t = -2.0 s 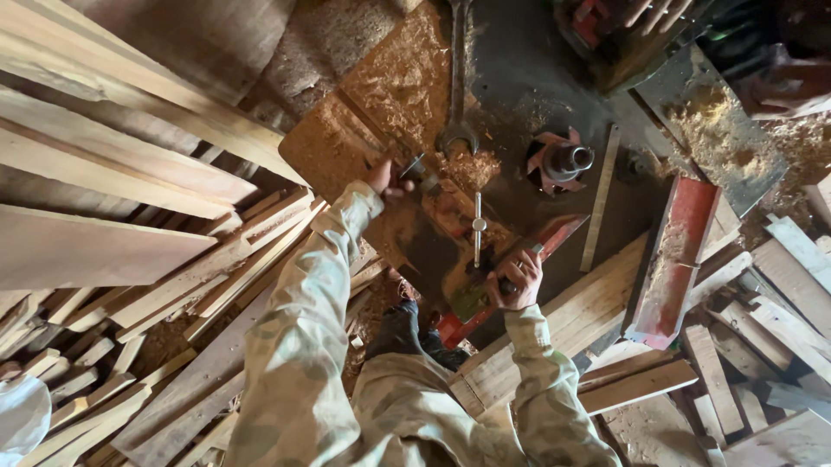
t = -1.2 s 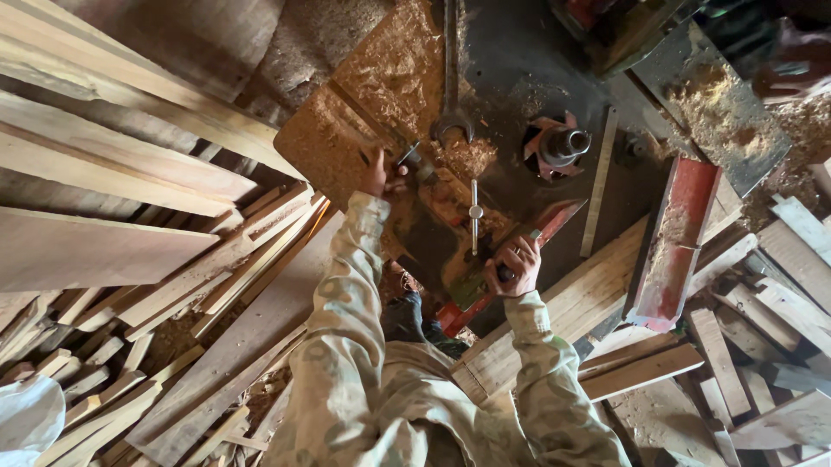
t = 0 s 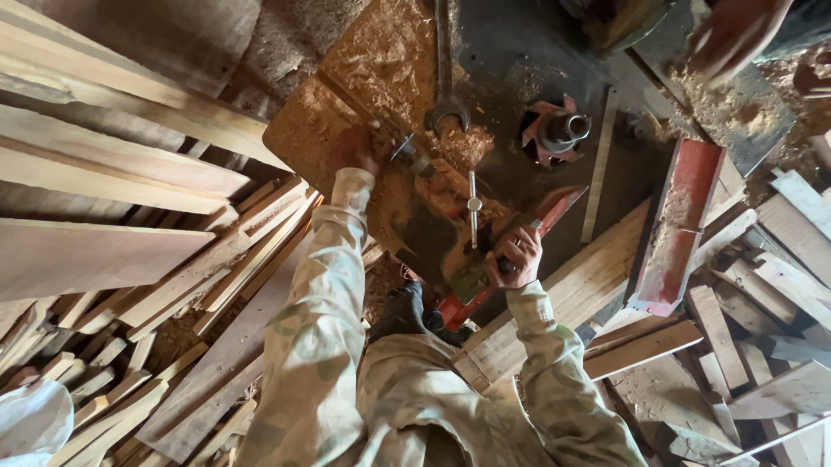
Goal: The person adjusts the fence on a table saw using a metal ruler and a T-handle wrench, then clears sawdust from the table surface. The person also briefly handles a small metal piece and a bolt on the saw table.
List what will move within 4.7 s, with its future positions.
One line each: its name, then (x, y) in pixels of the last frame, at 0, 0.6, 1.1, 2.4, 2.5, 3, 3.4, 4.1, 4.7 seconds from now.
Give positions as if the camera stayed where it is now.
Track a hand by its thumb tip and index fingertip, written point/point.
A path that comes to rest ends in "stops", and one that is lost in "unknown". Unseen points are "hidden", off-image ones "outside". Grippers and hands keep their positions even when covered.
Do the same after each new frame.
steel ruler: (599, 165) (599, 165) (599, 165) (600, 168) (605, 180) (479, 285) (357, 303) (350, 253) (345, 218)
left hand: (391, 145)/(380, 125) (391, 141)/(378, 123) (392, 138)/(380, 127) (324, 202)/(314, 201) (322, 226)/(313, 229) (425, 327)/(417, 299) (377, 324)/(379, 317) (328, 211)/(328, 206) (339, 228)/(339, 221)
right hand: (491, 253)/(502, 258) (483, 258)/(494, 259) (479, 258)/(492, 258) (583, 180)/(599, 180) (596, 193)/(608, 187) (463, 338)/(468, 334) (456, 359)/(455, 354) (517, 224)/(522, 228) (530, 243)/(530, 249)

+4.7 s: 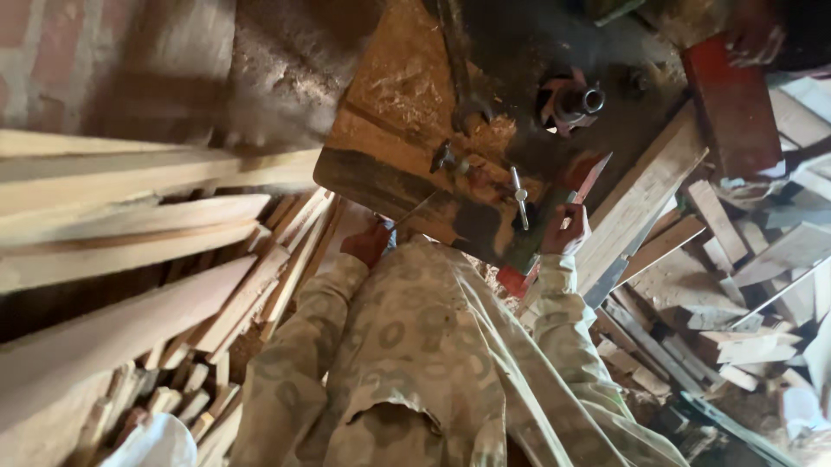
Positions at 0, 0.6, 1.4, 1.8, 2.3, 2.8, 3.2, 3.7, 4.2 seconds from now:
steel ruler: (396, 223) (326, 148) (398, 105) (341, 93) (376, 94) (387, 94) (392, 85) stops
left hand: (387, 231)/(384, 223) (338, 157)/(337, 154) (402, 69)/(407, 101) (331, 53)/(335, 59) (373, 73)/(381, 76) (383, 60)/(385, 71) (399, 54)/(397, 72) (399, 56)/(397, 73) (403, 66)/(402, 82)

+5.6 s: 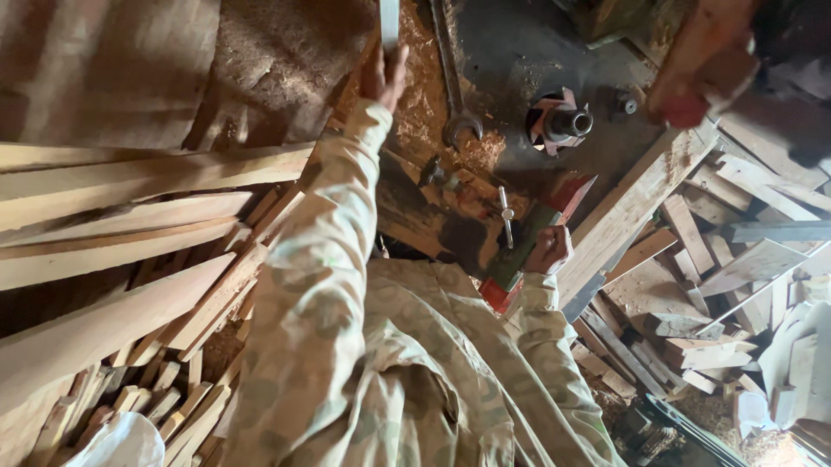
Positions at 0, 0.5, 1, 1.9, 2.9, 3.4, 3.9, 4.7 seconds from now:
steel ruler: (390, 39) (410, 77) (386, 21) (381, 100) (371, 209) (353, 211) (384, 192) (433, 162)
left hand: (409, 32)/(405, 36) (423, 53)/(424, 65) (400, 5)/outside (376, 66)/(387, 70) (393, 197)/(389, 194) (368, 207)/(379, 197) (340, 204)/(343, 195) (454, 162)/(427, 152)
right hand: (551, 227)/(545, 231) (551, 229)/(545, 233) (549, 225)/(545, 232) (553, 227)/(545, 235) (549, 232)/(543, 237) (551, 226)/(546, 228) (553, 223)/(553, 222) (566, 210)/(539, 205)

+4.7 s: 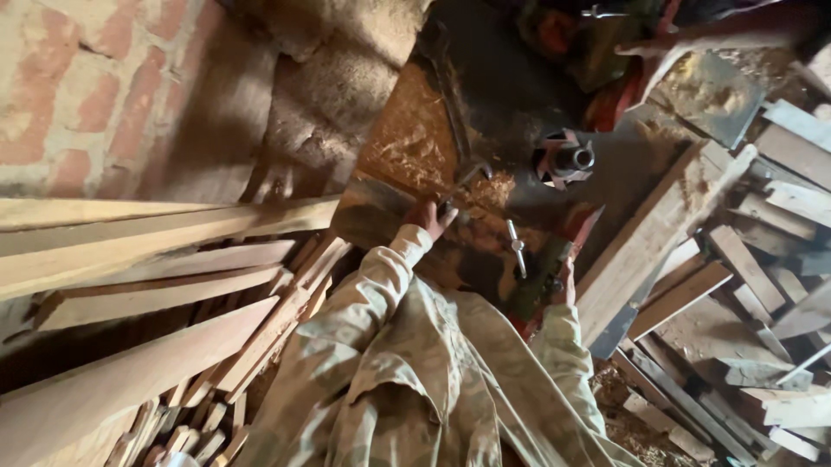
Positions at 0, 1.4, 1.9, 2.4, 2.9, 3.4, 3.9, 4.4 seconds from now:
steel ruler: (448, 202) (370, 166) (370, 159) (371, 172) (362, 174) (353, 166) hidden hidden
red fence assembly with T-handle clamp: (531, 257) (454, 225) (452, 228) (451, 236) (449, 229) (437, 227) (419, 221) (405, 216)
large open-ended wrench: (451, 104) (451, 104) (452, 96) (463, 62) (481, 66) stops
left hand: (467, 201)/(442, 194) (377, 165)/(361, 165) (378, 165)/(364, 166) (378, 175)/(358, 182) (371, 180)/(350, 192) (366, 168)/(356, 158) (348, 164)/(331, 165) (345, 149)/(324, 161)
right hand: (581, 241)/(556, 238) (486, 214)/(494, 200) (448, 138)/(473, 108) (471, 89)/(488, 66) (515, 162)/(520, 147) (467, 247)/(480, 227) (450, 243)/(471, 217) (405, 250)/(462, 217)

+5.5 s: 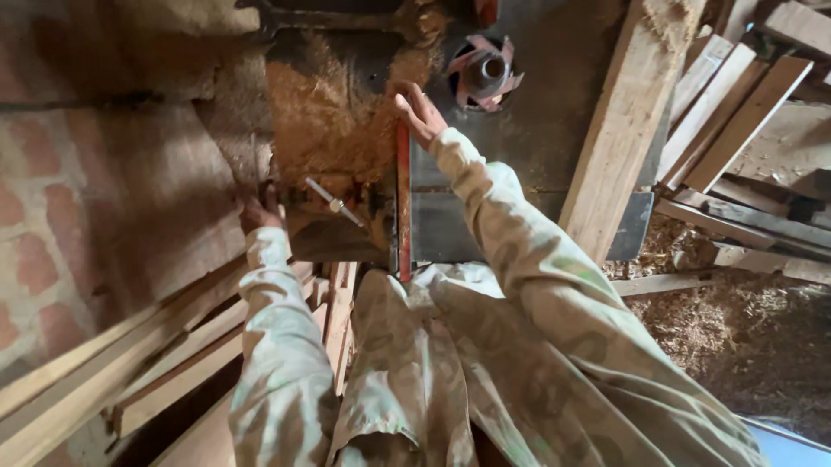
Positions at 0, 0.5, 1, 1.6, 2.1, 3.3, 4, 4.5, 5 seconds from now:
steel ruler: hidden (260, 169) (267, 168) (259, 170) (253, 171) (354, 167) (332, 183) (256, 177) hidden
red fence assembly with T-handle clamp: (367, 208) (369, 210) (374, 207) (379, 208) (370, 210) (474, 207) (443, 213) (383, 213) (430, 210)
left hand: (274, 174)/(263, 192) (275, 173)/(256, 187) (280, 168)/(267, 173) (282, 169)/(273, 175) (271, 167)/(257, 180) (364, 170)/(349, 179) (338, 188)/(325, 200) (273, 179)/(263, 198) (321, 179)/(304, 192)
right hand: (388, 93)/(407, 61) (396, 132)/(396, 112) (397, 144)/(407, 113) (364, 238)/(381, 232) (357, 238)/(372, 231) (467, 224)/(479, 224) (438, 233)/(461, 239) (371, 237)/(383, 237) (428, 241)/(436, 239)

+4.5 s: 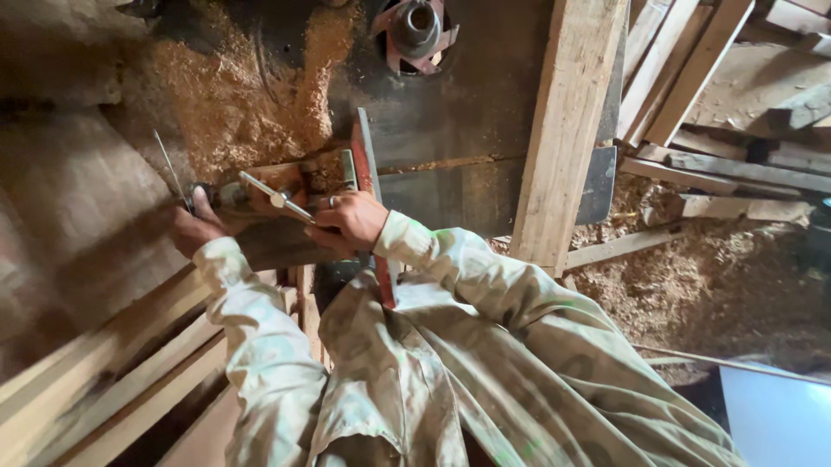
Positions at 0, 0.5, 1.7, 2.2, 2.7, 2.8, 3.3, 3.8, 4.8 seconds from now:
steel ruler: (177, 184) hidden hidden (156, 255) (426, 187) (500, 149) (424, 175) stops
red fence assembly with T-handle clamp: (327, 205) (380, 195) (376, 204) (317, 201) (327, 203) (326, 202) (321, 191) stops
left hand: (198, 183)/(191, 207) (252, 176)/(236, 194) (257, 204)/(246, 219) (167, 250)/(193, 250) (424, 247)/(381, 213) (404, 219)/(350, 198) (372, 202)/(339, 191) stops
right hand: (311, 234)/(327, 232) (379, 230)/(388, 226) (372, 248)/(401, 236) (323, 267)/(320, 237) (451, 226)/(450, 217) (473, 197)/(475, 189) (399, 181)/(401, 184) (419, 176)/(424, 187) (410, 182)/(399, 183)

